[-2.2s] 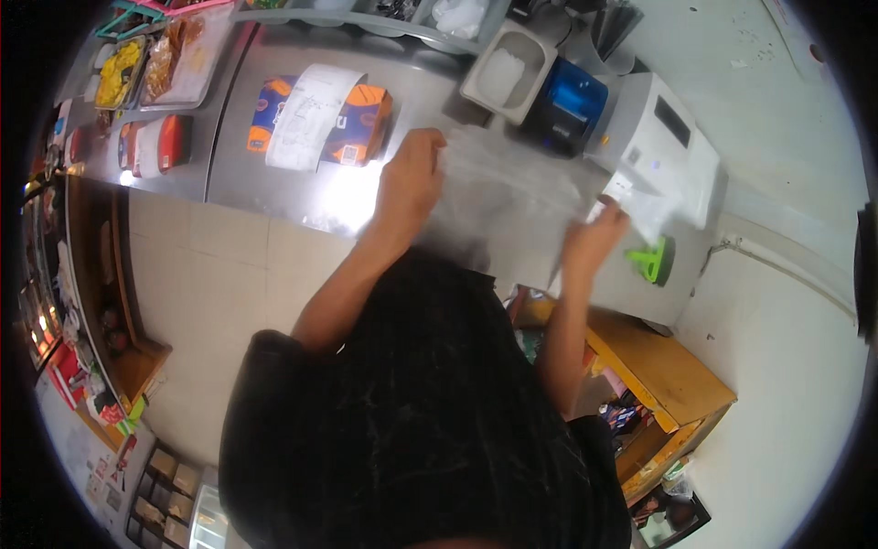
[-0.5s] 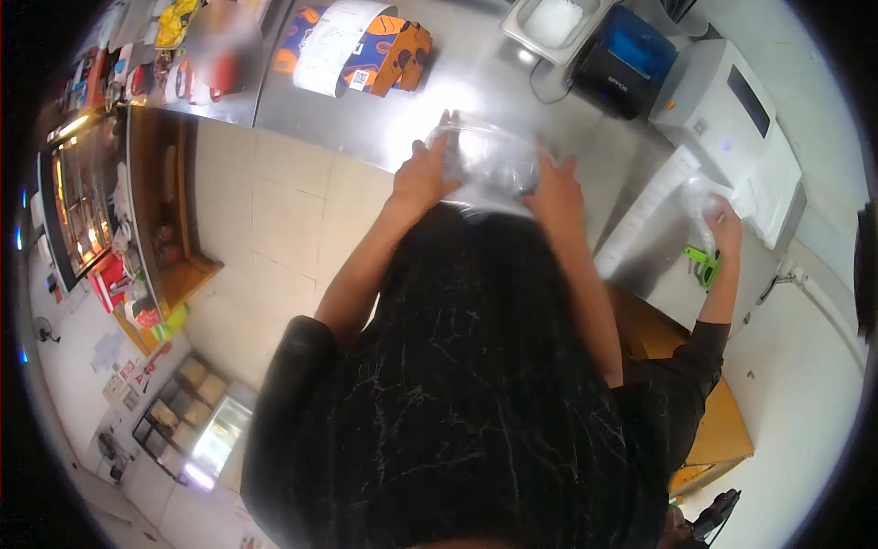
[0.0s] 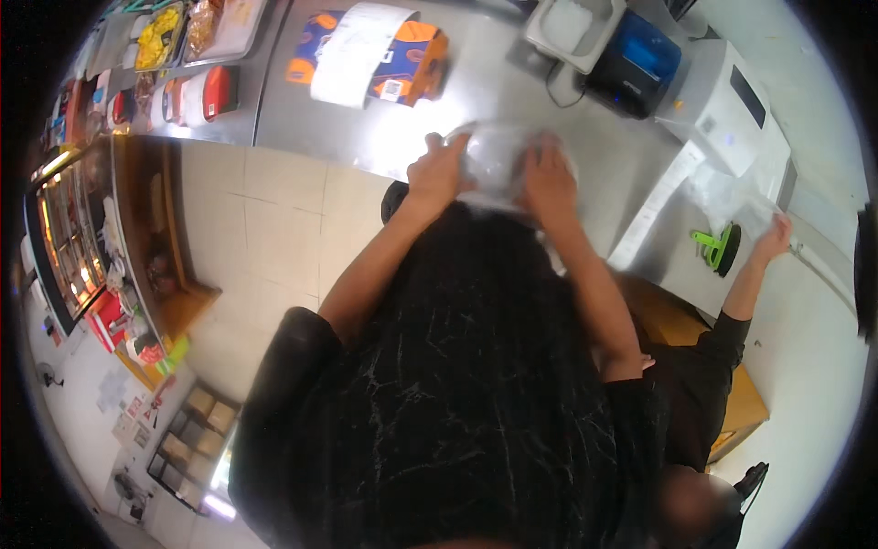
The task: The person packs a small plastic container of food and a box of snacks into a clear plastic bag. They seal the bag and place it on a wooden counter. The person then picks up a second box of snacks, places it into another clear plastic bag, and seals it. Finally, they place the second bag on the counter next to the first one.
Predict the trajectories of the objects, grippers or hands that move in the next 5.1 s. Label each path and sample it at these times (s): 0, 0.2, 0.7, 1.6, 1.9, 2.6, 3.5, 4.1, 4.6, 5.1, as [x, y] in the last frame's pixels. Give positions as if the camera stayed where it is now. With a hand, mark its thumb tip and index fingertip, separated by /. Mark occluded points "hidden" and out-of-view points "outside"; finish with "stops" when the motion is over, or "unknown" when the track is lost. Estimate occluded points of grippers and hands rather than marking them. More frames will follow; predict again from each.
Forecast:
clear plastic carrier bag: [497, 165] [484, 175] [446, 156] [452, 160] [449, 162] [445, 161] [455, 158] stops
white paper receipt: [357, 52] [357, 52] [357, 52] [410, 29] [409, 37] [407, 39] [420, 25] [432, 5] stops
left hand: [473, 188]/[463, 129] [447, 181]/[458, 136] [414, 147]/[428, 118] [417, 166]/[408, 115] [414, 172]/[398, 126] [410, 168]/[399, 128] [408, 168]/[392, 129] [408, 168]/[391, 131] [415, 167]/[401, 131] [410, 163]/[400, 129]
right hand: [528, 177]/[527, 145] [521, 183]/[520, 148] [435, 182]/[462, 151] outside [413, 9]/[427, 5] [406, 12]/[423, 7] [409, 9]/[422, 4] outside outside outside

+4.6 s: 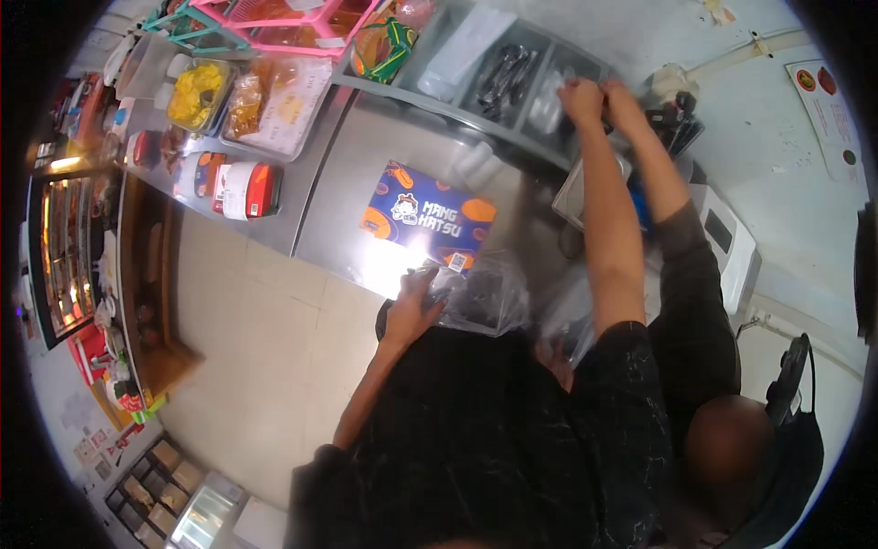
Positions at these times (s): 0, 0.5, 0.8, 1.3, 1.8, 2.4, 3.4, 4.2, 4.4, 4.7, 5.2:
clear plastic carrier bag: [480, 295] [475, 296] [475, 293] [481, 297] [462, 297] [472, 293] [482, 304] [481, 305] [479, 295] stops
small thin clear plastic bag: [551, 99] [546, 79] [567, 62] [630, 107] [462, 287] hidden hidden hidden hidden hidden hidden
small thin clear plastic bag: hidden hidden hidden hidden hidden hidden [573, 87] [505, 260] [493, 284] [489, 284] hidden
left hand: [442, 303]/[430, 269] [437, 300]/[430, 268] [438, 298]/[434, 266] [440, 298]/[438, 265] [440, 283]/[455, 267] [444, 287]/[448, 253] [444, 302]/[447, 280] [441, 290]/[449, 257] [438, 285]/[453, 259] [440, 287]/[458, 268] [449, 287]/[456, 262]
right hand: [555, 90]/[562, 81] [562, 53]/[562, 60] [594, 47]/[577, 43] [622, 96]/[604, 79] [485, 292]/[489, 294] [486, 305]/[498, 296] [589, 77]/[600, 87] [503, 282]/[508, 270] [477, 298]/[478, 292] [475, 303]/[483, 298] [426, 230]/[410, 161]

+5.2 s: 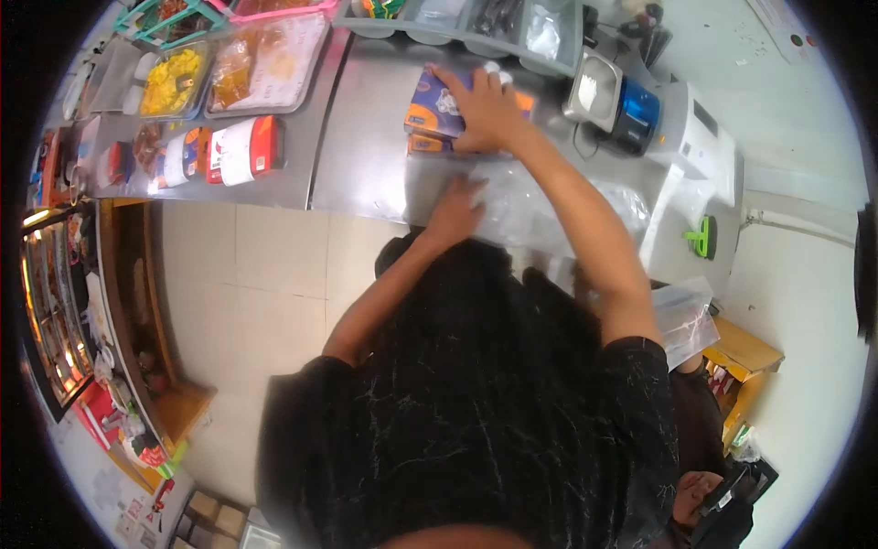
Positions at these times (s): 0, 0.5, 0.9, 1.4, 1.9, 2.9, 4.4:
clear plastic carrier bag: [514, 209] [516, 228] [497, 229] [497, 230] [505, 209] [522, 207] [502, 211]
purple and orange food box: [464, 110] [480, 185] [490, 218] [505, 218] [515, 211] [505, 205] [499, 207]
purple and orange food box: [432, 140] [432, 140] [432, 140] [432, 140] [432, 140] [432, 140] [466, 106]
left hand: [482, 206]/[484, 180] [480, 211]/[480, 184] [465, 197]/[467, 177] [474, 205]/[477, 190] [471, 201]/[464, 186] [540, 248]/[537, 230] [465, 204]/[466, 199]
right hand: [459, 141]/[436, 72] [494, 227]/[493, 153] [507, 254]/[496, 190] [509, 250]/[498, 190] [497, 234]/[483, 188] [519, 215]/[510, 191] [499, 142]/[477, 62]

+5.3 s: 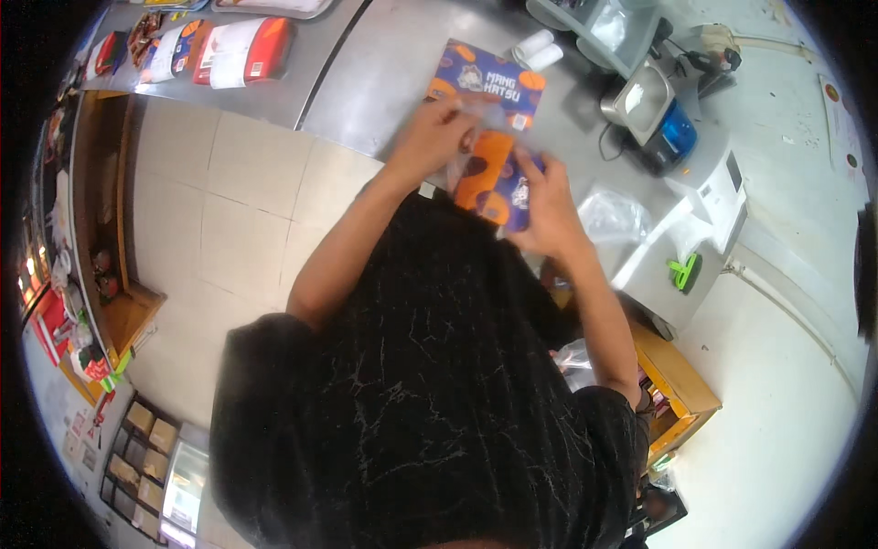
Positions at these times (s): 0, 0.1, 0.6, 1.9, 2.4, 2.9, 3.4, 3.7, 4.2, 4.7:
clear plastic carrier bag: [473, 172] [481, 171] [476, 174] [518, 187] [516, 182] [542, 205] [545, 202] [515, 186] [502, 181] [506, 223]
purple and orange food box: [499, 183] [511, 177] [512, 191] [527, 192] [511, 191] [555, 204] [530, 206] [504, 181] [491, 176] [505, 220]
left hand: [476, 114]/[489, 111] [481, 128]/[486, 120] [499, 119]/[498, 119] [484, 177]/[475, 157] [497, 138]/[486, 135] [531, 133]/[522, 137] [571, 145]/[566, 119] [539, 265]/[548, 249] [535, 229]/[546, 215] [488, 197]/[492, 171]
right hand: [510, 223]/[522, 149] [517, 221]/[533, 147] [520, 235]/[530, 157] [522, 219]/[539, 152] [480, 211]/[517, 152] [602, 292]/[607, 284] [519, 226]/[536, 172] [531, 222]/[542, 196] [555, 229]/[565, 213] [483, 112]/[476, 40]

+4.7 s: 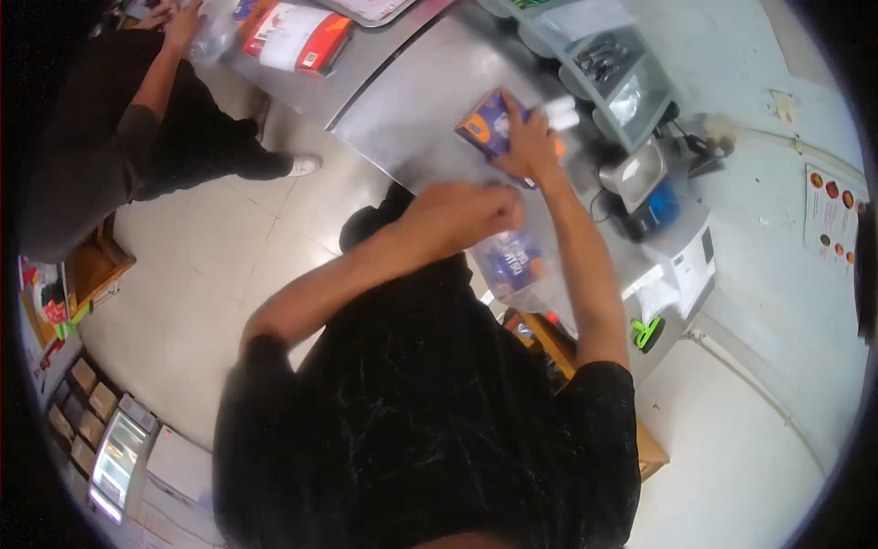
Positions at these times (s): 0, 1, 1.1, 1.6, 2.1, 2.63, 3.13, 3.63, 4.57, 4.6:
clear plastic carrier bag: [510, 261] [517, 218] [534, 230] [556, 266] [586, 277] [612, 273] [588, 260] [628, 279] [601, 278] [601, 278]
white paper receipt: [558, 114] [558, 114] [558, 114] [558, 114] [558, 114] [558, 114] [558, 114] [543, 117] [631, 244] [631, 248]
purple and orange food box: [505, 133] [554, 226] [543, 244] [532, 261] [604, 291] [645, 289] [641, 281] [643, 299] stops
left hand: [500, 235]/[507, 214] [547, 173]/[557, 174] [559, 183]/[567, 180] [555, 206]/[563, 197] [590, 174]/[566, 190] [603, 240]/[596, 244] [559, 244]/[551, 223] [581, 241]/[588, 219] [604, 271]/[597, 243] [605, 274]/[599, 245]
right hand: [499, 158]/[510, 92] [512, 254]/[593, 223] [510, 271]/[580, 229] [488, 263]/[535, 212] [596, 342]/[603, 344] [599, 292]/[600, 289] [581, 202]/[588, 195] [559, 111]/[562, 118] [659, 245]/[662, 224] [656, 249]/[659, 227]

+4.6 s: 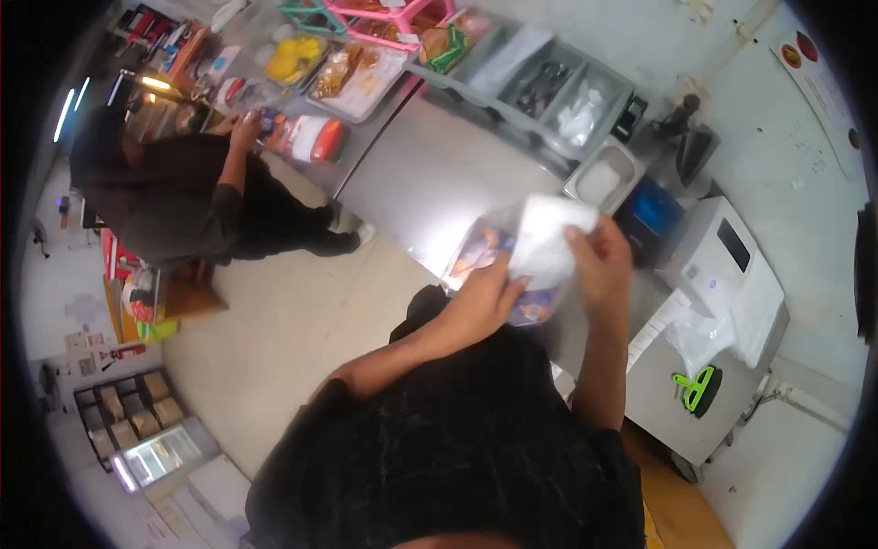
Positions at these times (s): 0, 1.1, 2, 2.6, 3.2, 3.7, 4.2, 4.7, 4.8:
clear plastic carrier bag: [508, 274] [513, 268] [506, 278] [515, 280] [483, 258] [508, 269] [505, 268] stops
white paper receipt: [546, 240] [482, 276] [472, 271] [477, 277] [508, 272] [500, 282] [495, 283] [500, 280] [492, 285]
left hand: [526, 278]/[517, 249] [443, 276]/[427, 248] [466, 250]/[466, 241] [465, 300]/[452, 272] [466, 233]/[459, 227] [467, 242]/[470, 219] [456, 313]/[466, 304] [451, 319]/[463, 320] [453, 314]/[465, 315]
right hand: [569, 228]/[575, 205] [487, 308]/[490, 298] [475, 246]/[464, 249] [501, 231]/[500, 230] [531, 237]/[562, 218] [502, 266]/[519, 245] [497, 282]/[520, 230] [494, 271]/[513, 222] [488, 284]/[502, 229]

